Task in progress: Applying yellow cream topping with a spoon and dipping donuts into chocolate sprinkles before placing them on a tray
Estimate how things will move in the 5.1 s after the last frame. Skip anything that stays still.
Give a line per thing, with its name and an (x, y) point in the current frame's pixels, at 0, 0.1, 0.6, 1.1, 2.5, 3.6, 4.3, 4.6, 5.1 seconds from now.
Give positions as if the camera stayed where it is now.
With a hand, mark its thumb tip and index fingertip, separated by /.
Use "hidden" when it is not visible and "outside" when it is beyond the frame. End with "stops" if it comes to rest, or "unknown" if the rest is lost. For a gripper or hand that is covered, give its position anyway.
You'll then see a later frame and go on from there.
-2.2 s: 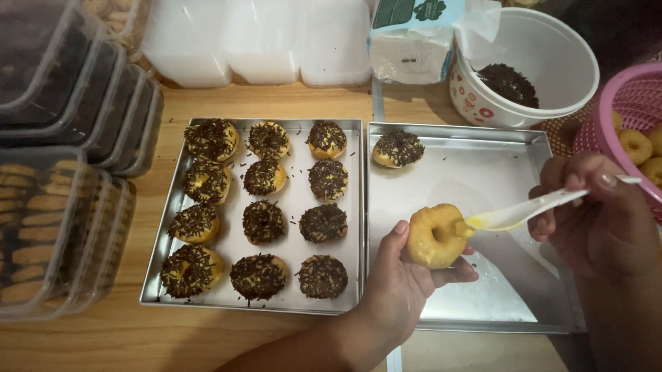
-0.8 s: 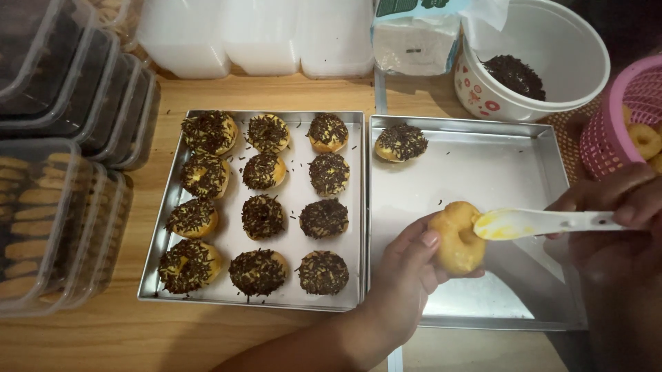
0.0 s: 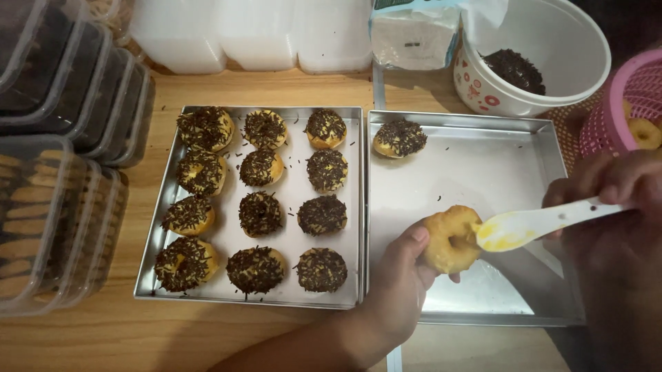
ring donut with yellow cream: (452, 240) (449, 239) (453, 237) (470, 249) (481, 232) (487, 247) (479, 237) (480, 237) (471, 230)
white plastic spoon: (550, 219) (550, 217) (554, 215) (560, 220) (572, 228) (575, 211) (569, 213) (563, 213) (567, 219)
left hand: (422, 229)/(463, 216) (421, 229)/(462, 218) (423, 228)/(466, 217) (453, 239)/(478, 226) (485, 268)/(464, 209) (471, 266)/(477, 215) (469, 259)/(459, 217) (479, 263)/(453, 223) (478, 260)/(447, 221)
right hand: (654, 185)/(611, 199) (636, 176)/(601, 197) (644, 170)/(606, 195) outside/(617, 198) outside/(601, 205) outside/(624, 192) outside/(615, 196) outside/(601, 198) outside/(599, 210)

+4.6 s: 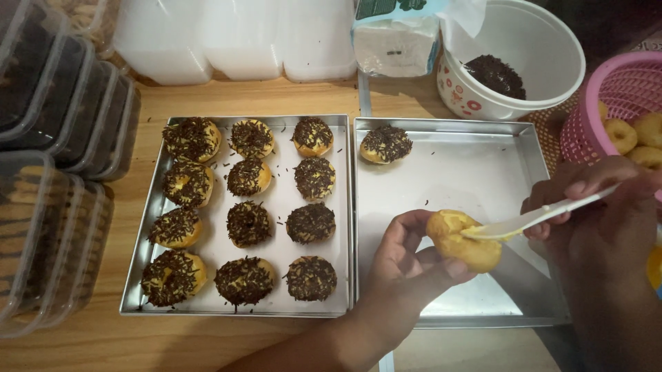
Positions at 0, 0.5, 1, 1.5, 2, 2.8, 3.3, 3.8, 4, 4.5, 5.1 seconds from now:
ring donut with yellow cream: (462, 241) (454, 234) (453, 235) (460, 236) (461, 237) (454, 233) (452, 232) (457, 236) (469, 246) (470, 246) (461, 248)
white plastic spoon: (540, 215) (543, 221) (552, 218) (549, 215) (549, 213) (556, 224) (551, 227) (550, 225) (555, 228) (551, 227) (561, 219)
left hand: (462, 266)/(437, 227) (460, 264)/(431, 225) (460, 263)/(426, 223) (464, 266)/(436, 222) (464, 267)/(437, 218) (463, 261)/(432, 220) (464, 260)/(433, 222) (467, 264)/(438, 222) (475, 273)/(456, 224) (476, 273)/(458, 219) (452, 267)/(453, 212)
right hand: (652, 179)/(575, 199) (629, 182)/(574, 210) (658, 174)/(600, 201) (661, 168)/(600, 196) (649, 161)/(590, 196) (645, 173)/(596, 205) (648, 184)/(602, 208) (655, 177)/(609, 204) (660, 176)/(613, 206) (657, 171)/(612, 205) outside/(615, 197)

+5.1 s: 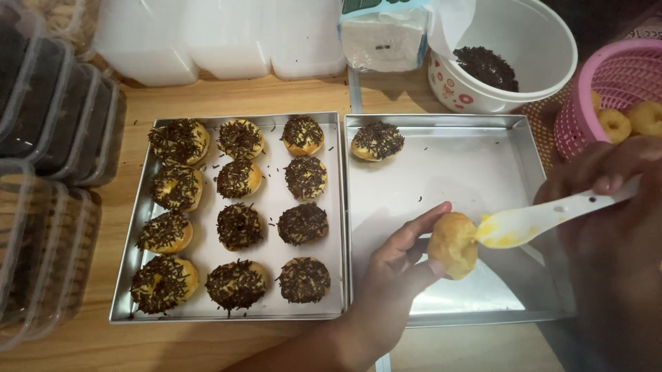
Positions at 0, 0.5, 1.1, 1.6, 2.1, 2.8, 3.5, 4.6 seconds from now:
ring donut with yellow cream: (453, 245) (453, 245) (456, 259) (449, 247) (438, 240) (446, 248) (450, 240) (470, 261)
white plastic spoon: (553, 213) (553, 236) (534, 209) (541, 194) (531, 207) (538, 215) (547, 192) (562, 203)
left hand: (445, 264)/(445, 208) (430, 255)/(449, 214) (426, 262)/(463, 226) (417, 254)/(446, 213) (406, 250)/(432, 215) (420, 257)/(445, 214) (421, 256)/(430, 221) (440, 265)/(454, 230)
right hand: outside/(608, 189) (623, 161)/(592, 195) (586, 144)/(552, 174) (654, 154)/(585, 168) (587, 193)/(561, 195) (580, 199)/(563, 199) (614, 157)/(579, 171) (649, 169)/(593, 193)

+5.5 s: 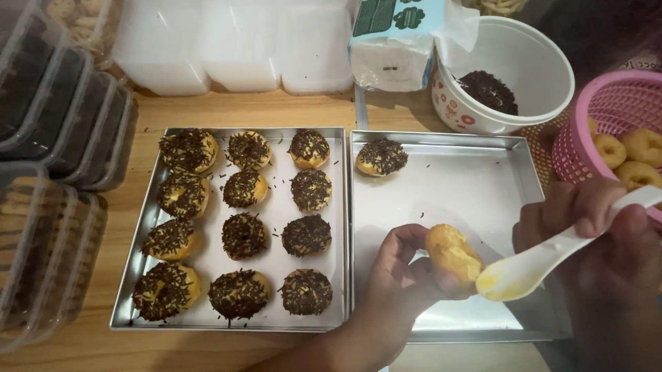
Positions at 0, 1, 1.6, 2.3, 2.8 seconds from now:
ring donut with yellow cream: (454, 260) (459, 261) (451, 256) (451, 264) (469, 269)
white plastic spoon: (561, 247) (565, 228) (572, 236) (576, 236) (560, 238)
left hand: (454, 279)/(430, 242) (439, 263)/(447, 236) (423, 254)/(444, 235) (422, 260)/(451, 237) (462, 288)/(449, 246)
right hand: (636, 213)/(588, 237) outside/(607, 221) outside/(612, 226) outside/(607, 224) (646, 213)/(598, 227)

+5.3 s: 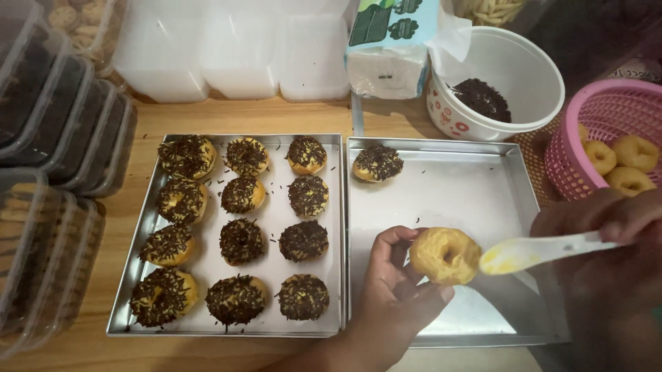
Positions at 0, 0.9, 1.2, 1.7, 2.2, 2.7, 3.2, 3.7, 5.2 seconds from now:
ring donut with yellow cream: (445, 256) (458, 264) (455, 260) (449, 257) (455, 262) (454, 259) (457, 261) (465, 267) (453, 285)
white plastic spoon: (553, 248) (550, 245) (548, 240) (544, 252) (551, 250) (564, 256) (556, 249) (569, 241) (581, 247)
left hand: (448, 291)/(416, 242) (451, 296)/(437, 241) (448, 293)/(434, 235) (448, 286)/(432, 230) (461, 294)/(436, 241) (460, 296)/(426, 245) (459, 298)/(430, 244) (458, 299)/(451, 232) (416, 265)/(471, 256)
right hand: (655, 226)/(619, 242) outside/(612, 237) (617, 212)/(634, 214) outside/(620, 225) outside/(600, 241) outside/(599, 240) (609, 205)/(571, 235) (620, 191)/(580, 226) outside/(597, 222)

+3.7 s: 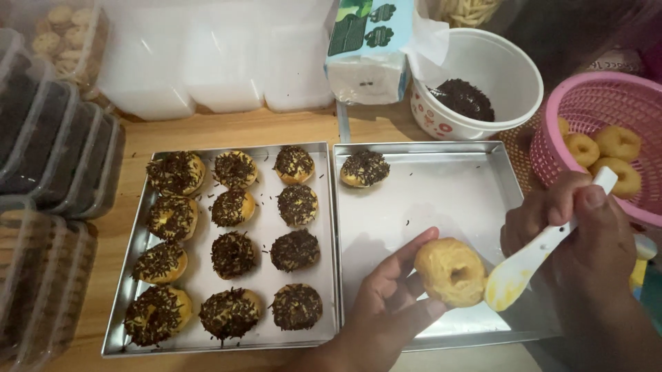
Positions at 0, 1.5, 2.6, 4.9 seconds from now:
ring donut with yellow cream: (451, 272) (442, 289) (440, 270) (453, 273)
white plastic spoon: (548, 241) (559, 247) (552, 264) (531, 242)
left hand: (445, 304)/(437, 236) (404, 272)/(459, 259) (412, 277)/(427, 243) (447, 309)/(433, 247)
right hand: (592, 190)/(559, 225) (643, 213)/(574, 221) (631, 237)/(577, 235) (617, 222)/(584, 221)

